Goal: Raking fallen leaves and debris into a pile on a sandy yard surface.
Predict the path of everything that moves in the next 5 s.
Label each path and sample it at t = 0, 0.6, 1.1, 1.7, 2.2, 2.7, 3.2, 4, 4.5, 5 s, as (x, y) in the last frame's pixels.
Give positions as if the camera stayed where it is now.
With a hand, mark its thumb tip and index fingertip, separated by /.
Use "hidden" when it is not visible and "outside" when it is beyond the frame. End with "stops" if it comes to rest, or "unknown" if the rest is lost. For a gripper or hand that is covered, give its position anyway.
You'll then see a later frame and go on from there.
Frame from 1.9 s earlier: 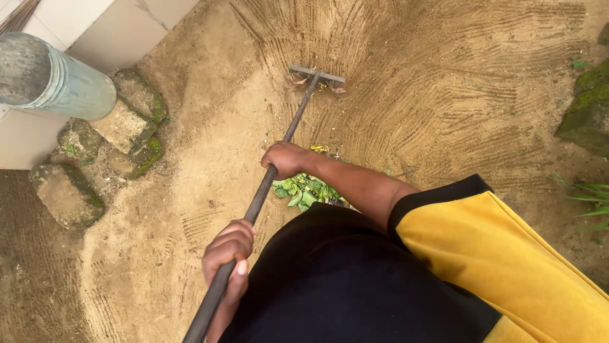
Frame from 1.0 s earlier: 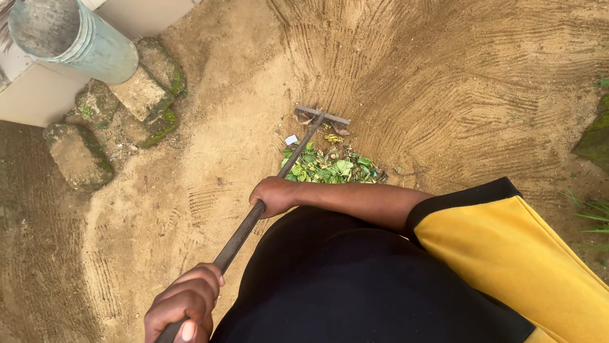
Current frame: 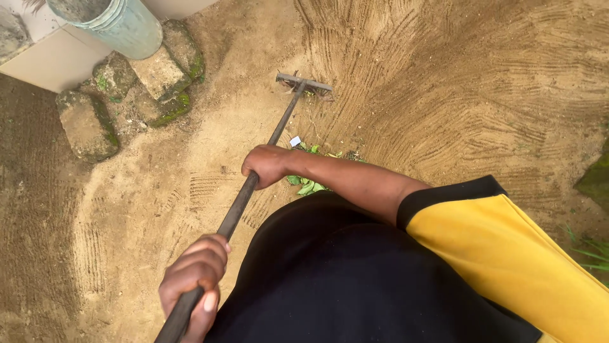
long-handled metal rake: (248, 187) (270, 195) (226, 236) (222, 238) (226, 171) (233, 86) (212, 32) (153, 54) (164, 88) (173, 13)
small white paper scrap: (295, 141) (295, 141) (280, 149) (279, 147) (290, 141) (300, 137) (300, 137) (300, 137) (300, 137) hidden
left hand: (218, 294)/(211, 295) (252, 277)/(246, 290) outside unknown
right hand: (259, 187)/(263, 179) (270, 207)/(276, 195) (238, 239)/(240, 230) (229, 238)/(233, 230) (241, 169)/(245, 158) (226, 103)/(237, 102) (218, 64)/(230, 65) (188, 87)/(207, 90) (159, 86)/(172, 90) (165, 1)/(185, 8)

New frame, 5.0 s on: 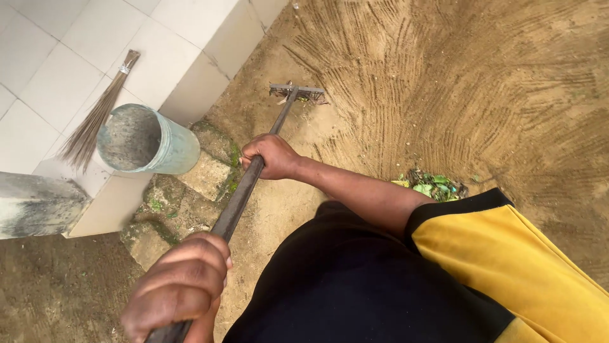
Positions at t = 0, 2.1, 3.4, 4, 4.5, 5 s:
long-handled metal rake: (253, 171) (202, 120) (201, 134) (203, 166) (187, 152) (191, 134)
right hand: (243, 165)/(261, 162) (222, 139)/(224, 135) (223, 149)/(225, 147) (230, 173)/(232, 170) (211, 164)/(211, 163) (209, 144)/(218, 138)

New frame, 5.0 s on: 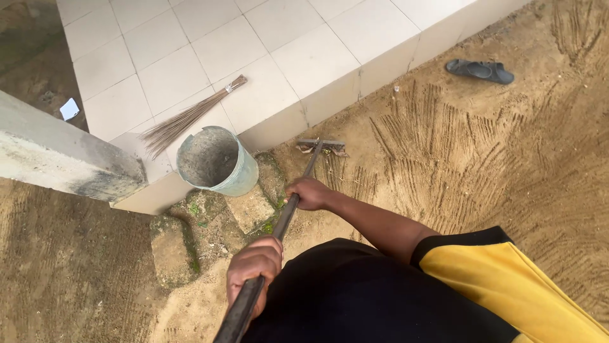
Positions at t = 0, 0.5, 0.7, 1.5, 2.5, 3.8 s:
long-handled metal rake: (290, 207) (291, 223) (292, 237) (277, 295) (310, 231) outside
left hand: (254, 290)/(271, 279) (246, 338)/(267, 308) outside/(271, 332) outside outside/(278, 338) outside
right hand: (288, 202)/(298, 200) (293, 217)/(299, 212) (294, 227)/(301, 223) (284, 280)/(290, 276) (311, 219)/(315, 220) (284, 321)/(295, 315)

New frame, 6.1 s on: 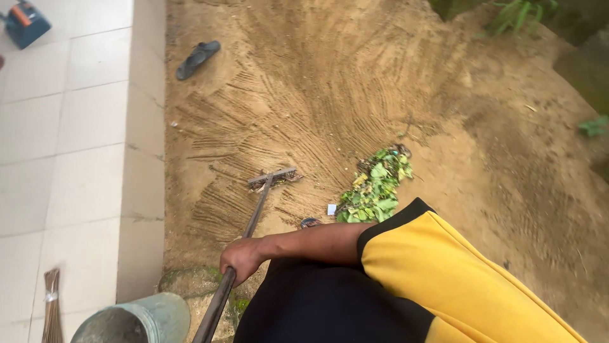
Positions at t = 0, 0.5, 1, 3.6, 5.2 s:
long-handled metal rake: (227, 280) (266, 276) (339, 192) (382, 187) (352, 265)
right hand: (235, 284)/(240, 274) (268, 283)/(275, 276) (334, 193)/(341, 191) (372, 190)/(378, 188) (357, 258)/(358, 252)

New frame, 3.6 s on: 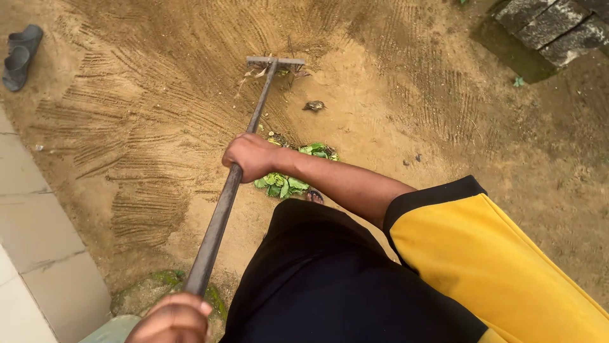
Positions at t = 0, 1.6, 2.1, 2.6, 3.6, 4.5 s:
long-handled metal rake: (233, 179) (249, 255) (221, 218) (235, 229) outside (212, 297)
pile of green leaves and debris: (295, 174) (295, 174) (295, 174) (295, 174) (293, 246) (248, 208)
right hand: (242, 172)/(246, 168) (252, 246)/(251, 240) (237, 216)/(234, 207) (253, 222)/(248, 214) outside (236, 257)/(235, 251)

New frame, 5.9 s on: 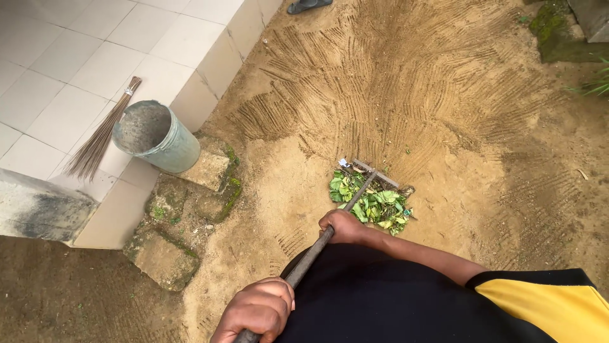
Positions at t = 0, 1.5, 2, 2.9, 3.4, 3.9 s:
long-handled metal rake: (325, 237) (346, 191) (314, 250) (314, 235) (335, 213) (326, 218)
pile of green leaves and debris: (371, 200) (383, 191) (367, 210) (372, 193) stops
small white paper scrap: (344, 163) (352, 159) (339, 175) (347, 169) stops
left hand: (263, 342)/(253, 336) (296, 264)/(309, 260) outside outside (287, 306)/(297, 306) (275, 321)/(284, 315)
right hand: (324, 238)/(332, 234) (343, 197)/(348, 191) (315, 243)/(325, 238) (320, 228)/(323, 224) (334, 215)/(340, 207) (326, 220)/(333, 211)

